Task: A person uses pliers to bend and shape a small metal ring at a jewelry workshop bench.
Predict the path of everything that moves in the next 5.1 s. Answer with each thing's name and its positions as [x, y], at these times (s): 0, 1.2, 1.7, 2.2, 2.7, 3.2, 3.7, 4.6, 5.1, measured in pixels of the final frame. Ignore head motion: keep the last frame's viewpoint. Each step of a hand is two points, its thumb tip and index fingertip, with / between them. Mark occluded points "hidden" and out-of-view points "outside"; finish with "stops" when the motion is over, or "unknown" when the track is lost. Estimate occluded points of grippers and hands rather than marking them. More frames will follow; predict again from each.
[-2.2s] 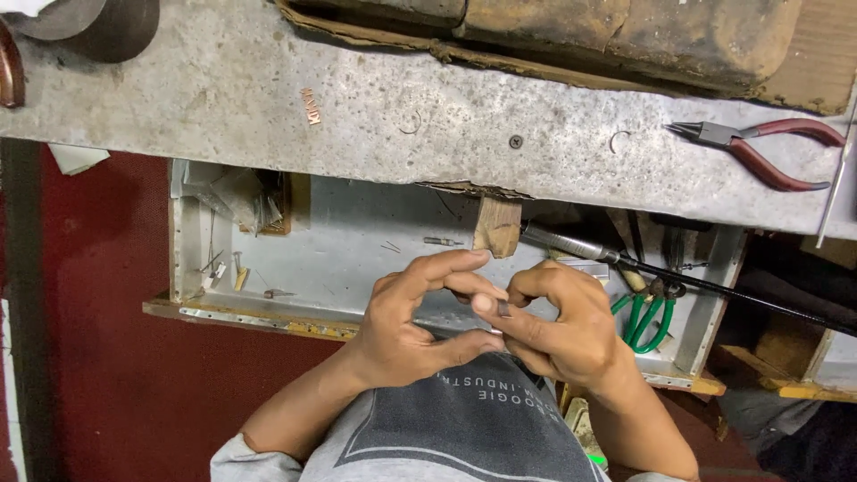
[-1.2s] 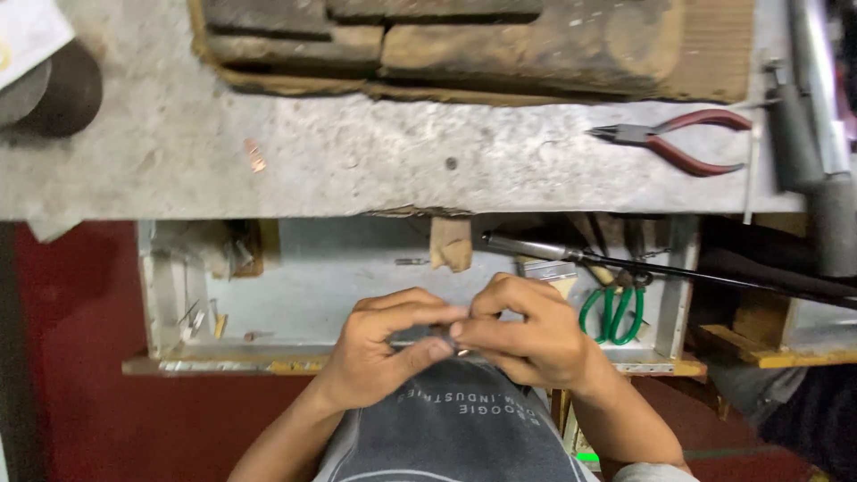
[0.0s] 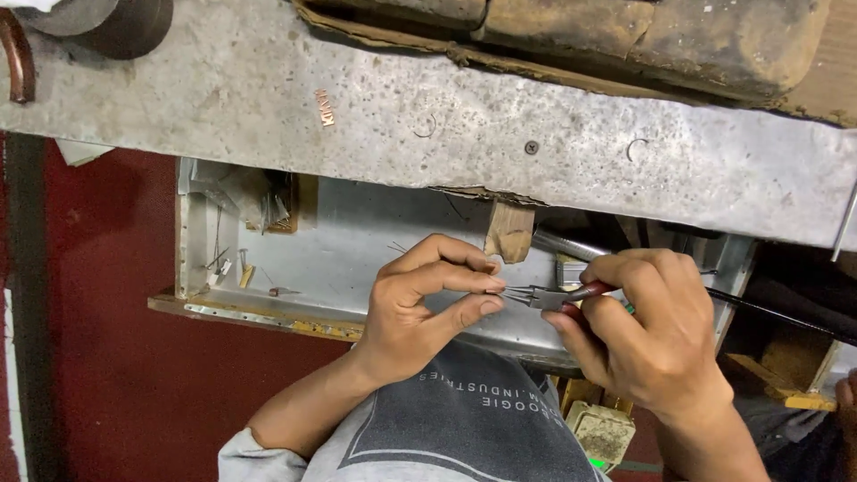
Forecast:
red-handled round-nose pliers: [568, 299] [546, 308] [543, 307] [540, 310] [537, 308] [731, 232] [784, 150] stops
curved copper ring band: [494, 274] [491, 277] [487, 281] [485, 282] [484, 280] [471, 306] [491, 315] [513, 305] [523, 307]
left hand: [496, 304]/[499, 282] [491, 308]/[487, 301] [486, 307]/[484, 303] [485, 307]/[478, 307] [484, 308]/[483, 302] [462, 298]/[475, 277] [486, 302]/[488, 241] [514, 334]/[505, 303] [513, 339]/[525, 314]
right hand: [548, 312]/[605, 313] [525, 317]/[586, 336] [525, 319]/[578, 325] [519, 323]/[583, 342] [521, 323]/[579, 333] [704, 231]/[741, 252] [616, 258]/[618, 260] [507, 322]/[517, 280] [512, 327]/[530, 320]

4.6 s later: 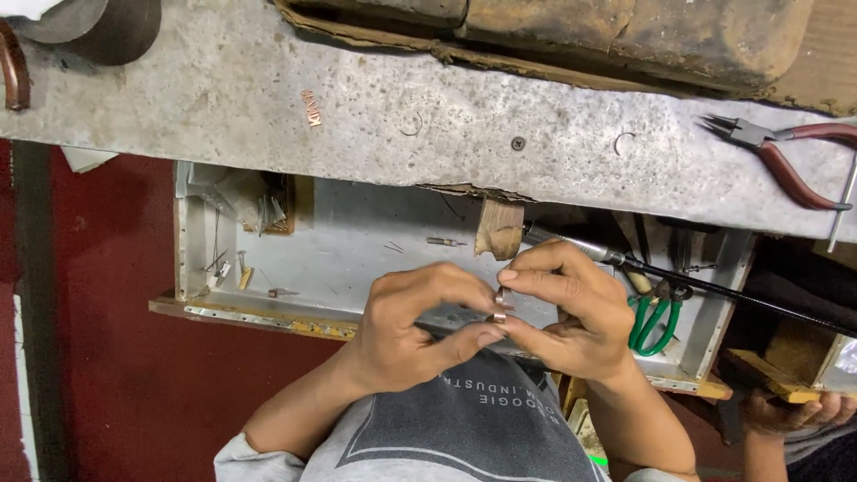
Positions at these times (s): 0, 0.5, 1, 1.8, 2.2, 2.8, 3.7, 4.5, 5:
red-handled round-nose pliers: [771, 142] [771, 142] [771, 142] [771, 142] [771, 142] [682, 207] [551, 304] [537, 304] [533, 304]
curved copper ring band: [501, 303] [511, 305] [507, 306] [513, 322] [489, 287] [487, 269] [499, 284] [488, 284] [486, 283]
left hand: [501, 331]/[492, 300] [500, 336]/[511, 311] [499, 339]/[508, 313] [497, 318]/[517, 296] [496, 322]/[489, 298] [496, 310]/[493, 280] [497, 309]/[501, 287] [490, 310]/[489, 293] [487, 309]/[485, 296]
right hand: [497, 319]/[506, 278] [502, 324]/[519, 318] [497, 330]/[516, 320] [526, 328]/[532, 328] [761, 171]/[804, 165] [708, 271]/[739, 295] [530, 314]/[587, 325] [519, 312]/[578, 328] [515, 312]/[573, 331]

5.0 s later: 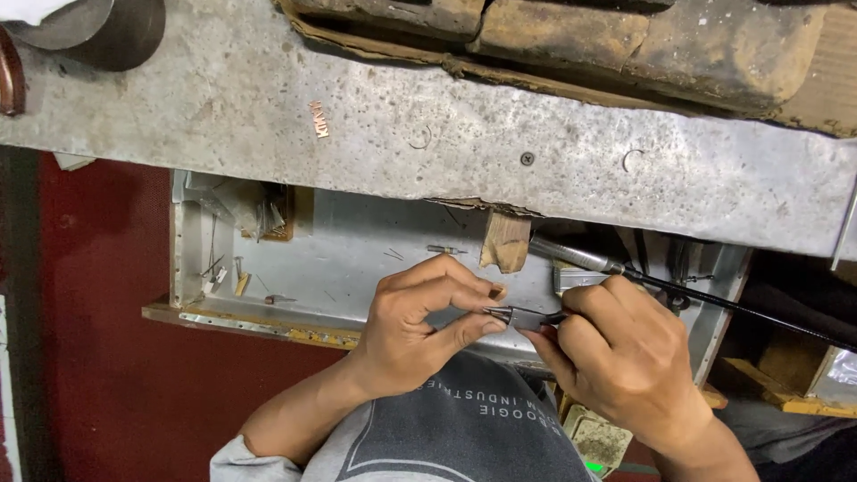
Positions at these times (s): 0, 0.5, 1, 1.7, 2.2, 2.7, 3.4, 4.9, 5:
red-handled round-nose pliers: [548, 321] [601, 314] [583, 331] [561, 358] [555, 353] [549, 361] [580, 324] [606, 323] [596, 315]
curved copper ring band: [497, 297] [490, 310] [489, 326] [491, 353] [494, 346] [494, 350] [500, 295] [517, 347] [517, 345]
left hand: [498, 324]/[496, 311] [478, 307]/[489, 282] [482, 314]/[485, 258] [483, 348]/[513, 344] [490, 349]/[504, 346] [484, 350]/[501, 345] [506, 330]/[506, 306] [513, 352]/[512, 338] [514, 350]/[512, 340]
right hand: [525, 326]/[583, 346] [572, 323]/[624, 333] [558, 338]/[615, 346] [550, 367]/[605, 364] [536, 363]/[598, 362] [532, 367]/[597, 374] [555, 336]/[614, 339] [545, 377]/[562, 318] [531, 378]/[555, 331]

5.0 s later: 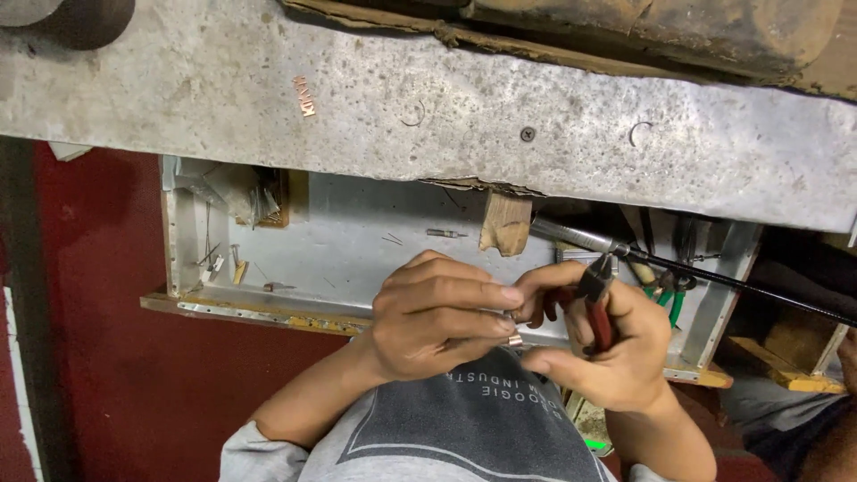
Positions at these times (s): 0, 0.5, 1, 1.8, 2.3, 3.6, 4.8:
red-handled round-nose pliers: [596, 297] [612, 312] [612, 315] [597, 333] [539, 344] [819, 141] [819, 141]
curved copper ring band: [514, 329] [530, 319] [527, 311] [518, 292] [497, 278] [430, 270] [398, 250]
left hand: [511, 334]/[508, 324] [500, 330]/[494, 316] [508, 354]/[497, 307] [498, 321]/[496, 295] [500, 308]/[503, 290] [444, 299]/[453, 278] [397, 275]/[411, 247]
right hand: [528, 362]/[553, 314] [520, 348]/[591, 342] [513, 337]/[556, 308] [526, 309]/[582, 343] [507, 316]/[547, 335] outside [506, 312]/[516, 306]

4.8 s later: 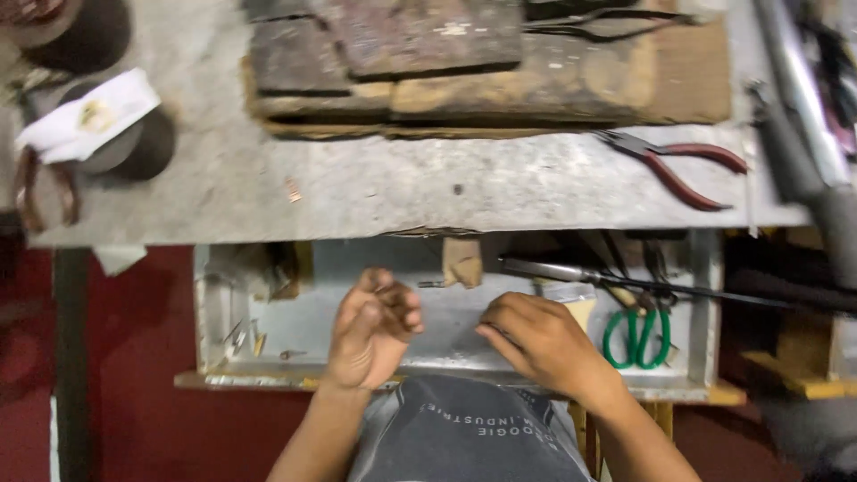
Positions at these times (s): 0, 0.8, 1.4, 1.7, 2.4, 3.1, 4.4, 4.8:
curved copper ring band: [378, 288] [462, 297] [462, 308] [450, 314] [425, 290] [437, 299] [459, 321] [457, 322]
small C-shaped wire piece: [541, 172] [541, 172] [541, 172] [541, 172] [499, 242] [451, 323] [465, 314] hidden
left hand: [378, 308]/[390, 285] [457, 328]/[441, 301] [453, 332]/[442, 323] [443, 340]/[448, 302] [423, 318]/[425, 303] [444, 323]/[442, 309] [450, 319]/[458, 307] [448, 317]/[454, 304]
right hand: [478, 331]/[488, 326] [476, 313]/[487, 308] [473, 333]/[483, 321] [472, 336]/[478, 326] [549, 177]/[565, 172] [454, 327]/[464, 321] [465, 317]/[474, 324] [464, 317]/[471, 327]

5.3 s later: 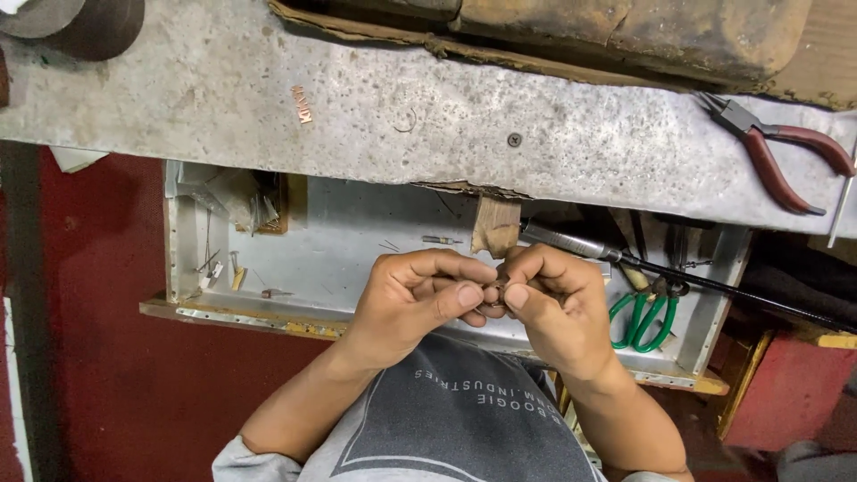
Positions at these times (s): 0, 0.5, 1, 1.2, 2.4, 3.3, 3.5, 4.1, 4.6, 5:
curved copper ring band: [494, 293] [494, 294] [494, 297] [494, 299] [497, 310] [495, 315] stops
left hand: [478, 292]/[492, 270] [478, 293]/[491, 275] [478, 296]/[490, 277] [479, 300]/[491, 280] [477, 308]/[490, 289] [473, 313]/[488, 294] [475, 316]/[488, 295] stops
right hand: [505, 290]/[508, 300] [510, 295]/[511, 301] [506, 296]/[509, 304] [505, 300]/[510, 308] [509, 307]/[513, 316] [508, 314]/[509, 320] [507, 316]/[510, 320] [504, 313]/[511, 325] [509, 316]/[515, 329] [508, 317]/[514, 333]

